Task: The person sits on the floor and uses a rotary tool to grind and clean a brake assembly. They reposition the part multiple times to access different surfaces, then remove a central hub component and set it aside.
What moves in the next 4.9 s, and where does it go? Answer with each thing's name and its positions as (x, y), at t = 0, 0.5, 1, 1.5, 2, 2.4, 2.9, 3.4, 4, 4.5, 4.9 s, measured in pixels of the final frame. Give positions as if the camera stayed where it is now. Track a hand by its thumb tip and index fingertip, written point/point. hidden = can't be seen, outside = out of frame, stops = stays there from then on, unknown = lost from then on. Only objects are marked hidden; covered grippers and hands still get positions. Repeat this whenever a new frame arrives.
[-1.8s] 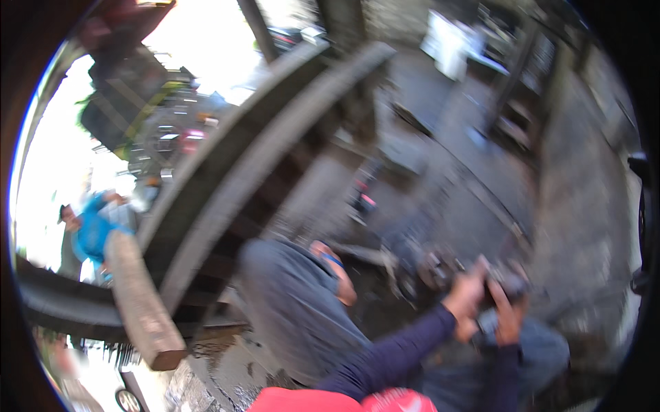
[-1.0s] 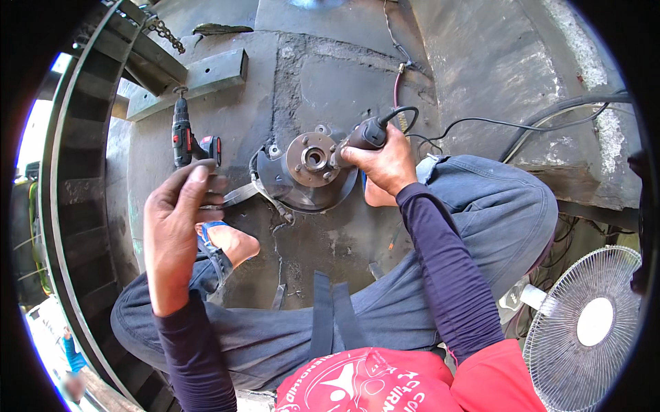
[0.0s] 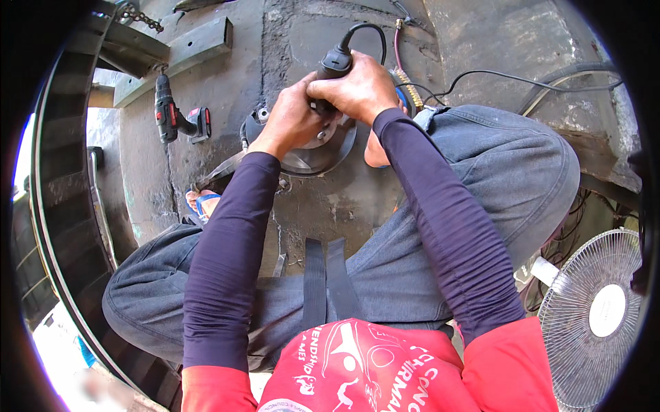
corded rotary tool: (331, 74) (290, 64) (280, 70) (276, 68) (277, 65) (279, 68) (292, 68) (363, 66) (392, 108) (384, 128) (363, 99)
left hand: (338, 112)/(329, 81) (323, 105)/(308, 78) (314, 98)/(301, 81) (318, 102)/(298, 76) (309, 96)/(299, 78) (315, 98)/(299, 81) (325, 100)/(308, 70) (357, 95)/(348, 64) (374, 135)/(363, 94) (364, 149)/(362, 107) (301, 118)/(283, 100)
right hand: (309, 89)/(331, 70) (284, 92)/(300, 68) (284, 95)/(293, 66) (283, 95)/(289, 68) (277, 91)/(286, 65) (282, 93)/(290, 64) (292, 91)/(300, 61) (342, 79)/(355, 70) (373, 120)/(386, 95) (398, 179)/(401, 142) (403, 121)/(388, 80)

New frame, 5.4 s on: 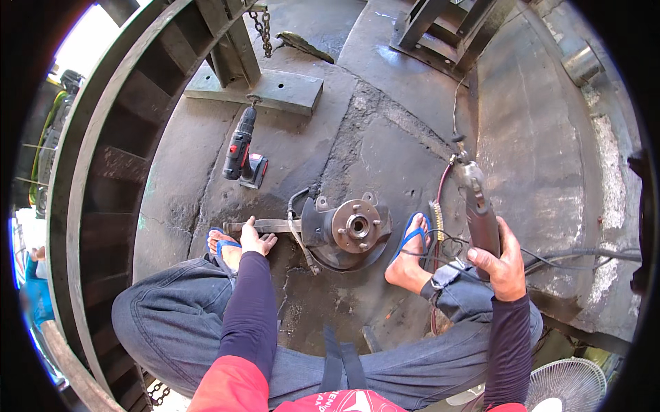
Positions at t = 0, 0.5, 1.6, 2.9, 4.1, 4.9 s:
corded rotary tool: (481, 218) (464, 221) (467, 242) (424, 195) (481, 246) (496, 277)
steering knuckle with wheel hub and brake shield: (342, 232) (345, 236) (389, 222) (386, 220) (377, 236) (386, 236)
left hand: (254, 214)/(260, 229) (258, 216)/(255, 226) (344, 173)/(337, 177) (336, 158)/(332, 160) (307, 245)/(303, 244) (322, 237)/(295, 240)
right hand: (469, 250)/(477, 222) (461, 255)/(473, 230) (486, 268)/(485, 229) (428, 191)/(432, 189) (469, 277)/(484, 246) (481, 298)/(494, 273)

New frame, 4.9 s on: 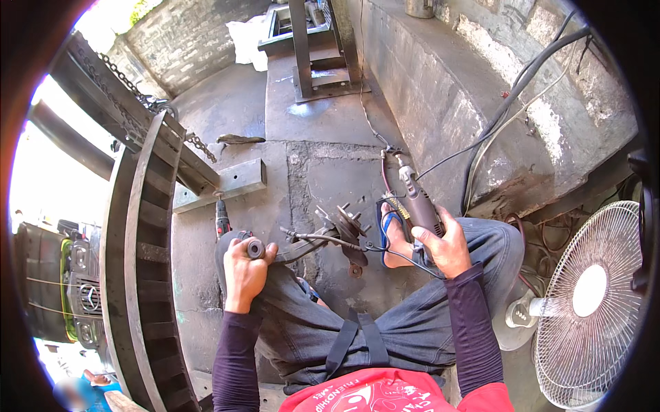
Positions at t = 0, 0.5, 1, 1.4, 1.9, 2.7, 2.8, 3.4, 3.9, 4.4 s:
corded rotary tool: (422, 208) (395, 189) (391, 223) (376, 245) (357, 195) (313, 181) (313, 183) (327, 180) (333, 179) (315, 178)
steering knuckle with wheel hub and brake shield: (338, 235) (330, 238) (330, 238) (319, 239) (319, 239) (319, 239) (319, 239) (319, 239) (332, 239) (330, 234)
left hand: (275, 247)/(261, 256) (272, 247)/(256, 246) (261, 262)/(248, 255) (297, 281)/(289, 247) (360, 207)/(344, 183) (326, 195)/(318, 172) (324, 197)/(317, 175) (328, 191)/(324, 168) (334, 187)/(329, 167) (326, 185)/(318, 167)
right hand: (416, 230)/(423, 208) (393, 214)/(398, 190) (392, 248)/(402, 215) (379, 270)/(391, 232) (368, 212)/(363, 194) (362, 218)/(353, 196) (368, 220)/(365, 208) (359, 216)/(354, 212) (350, 218)/(344, 210) (351, 216)/(339, 217)

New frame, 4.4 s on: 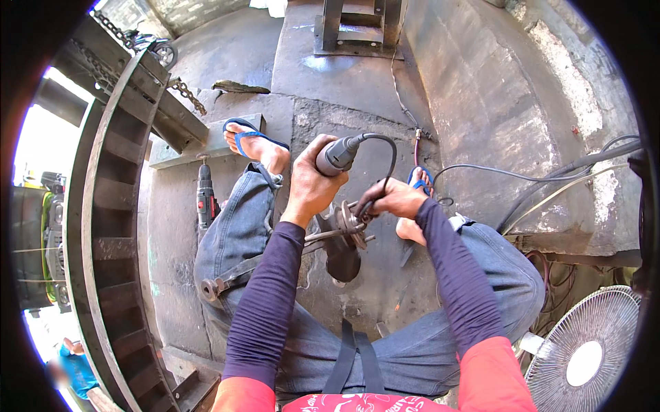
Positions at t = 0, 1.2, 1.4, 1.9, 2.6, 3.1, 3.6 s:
left hand: (347, 171)/(340, 145) (353, 185)/(337, 171) (351, 181)/(343, 168) (349, 178)/(341, 162) (349, 176)/(342, 156) (346, 172)/(343, 156) (341, 169)/(336, 150)
right hand: (368, 213)/(352, 210) (428, 207)/(429, 196) (337, 193)/(357, 156) (309, 181)/(328, 160) (308, 175)/(328, 153) (308, 169)/(328, 151) (303, 171)/(323, 149)

